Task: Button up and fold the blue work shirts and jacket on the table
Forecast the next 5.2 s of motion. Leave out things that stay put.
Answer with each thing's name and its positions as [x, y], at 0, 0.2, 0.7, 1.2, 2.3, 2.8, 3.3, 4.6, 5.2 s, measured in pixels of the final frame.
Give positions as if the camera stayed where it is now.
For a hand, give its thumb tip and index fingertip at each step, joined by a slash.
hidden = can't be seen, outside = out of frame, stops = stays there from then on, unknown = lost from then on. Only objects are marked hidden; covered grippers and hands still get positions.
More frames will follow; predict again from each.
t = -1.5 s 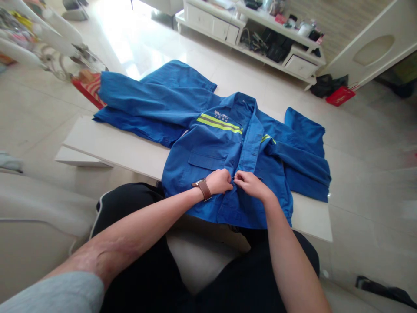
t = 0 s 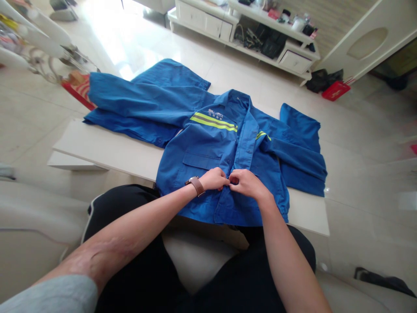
left hand: [227, 184]/[224, 187] [227, 188]/[222, 190] [221, 202]/[219, 201] [219, 204]/[217, 206] [227, 173]/[228, 173] [226, 169]/[225, 169] [233, 168]/[233, 168] [234, 167]/[233, 166] [236, 164]/[232, 167]
right hand: [232, 185]/[230, 186] [234, 182]/[231, 176] [241, 167]/[240, 162] [230, 176]/[229, 156] [250, 164]/[245, 160] [250, 167]/[247, 168] [242, 167]/[240, 166] [238, 167]/[236, 164] [236, 165]/[234, 164]

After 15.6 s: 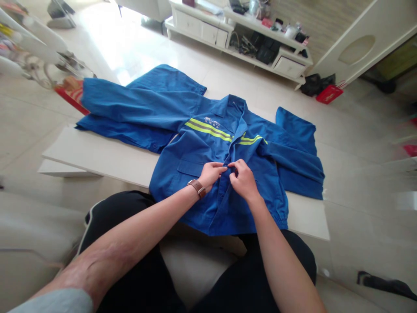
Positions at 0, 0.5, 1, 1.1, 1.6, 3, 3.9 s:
left hand: [229, 169]/[226, 165] [226, 169]/[224, 166] [226, 168]/[223, 166] [227, 169]/[223, 166] [228, 169]/[223, 166] [235, 182]/[231, 179] [211, 223]/[217, 193]
right hand: [234, 173]/[227, 167] [232, 173]/[223, 169] [232, 172]/[226, 169] [232, 172]/[226, 169] [233, 172]/[226, 170] [234, 164]/[232, 164] [238, 172]/[236, 169]

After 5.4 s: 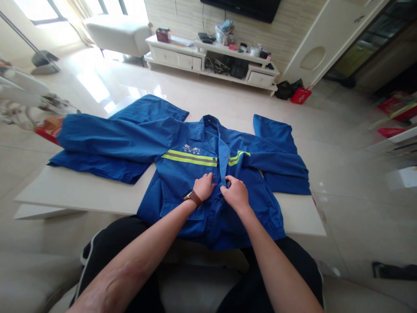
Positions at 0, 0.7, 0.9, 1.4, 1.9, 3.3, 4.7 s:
left hand: [215, 184]/[214, 180] [214, 176]/[218, 176] [215, 176]/[218, 177] [217, 173]/[217, 176] [217, 175]/[213, 173] [217, 176]/[210, 171] [219, 174]/[218, 177]
right hand: [224, 187]/[222, 181] [219, 183]/[217, 177] [218, 180]/[215, 176] [220, 181]/[215, 174] [220, 182]/[217, 174] [221, 182]/[215, 176] [223, 179]/[218, 178]

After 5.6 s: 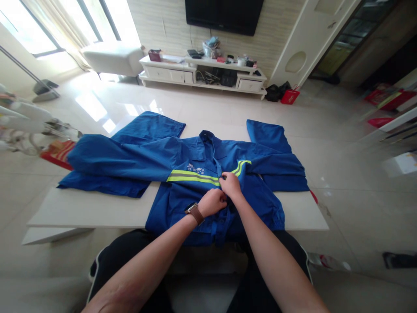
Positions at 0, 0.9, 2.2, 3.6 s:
left hand: [223, 202]/[224, 205] [218, 180]/[218, 180] [210, 171]/[211, 171] [209, 167]/[211, 167]
right hand: [220, 178]/[219, 176] [224, 176]/[222, 175] [214, 173]/[212, 172] [211, 173]/[211, 170]

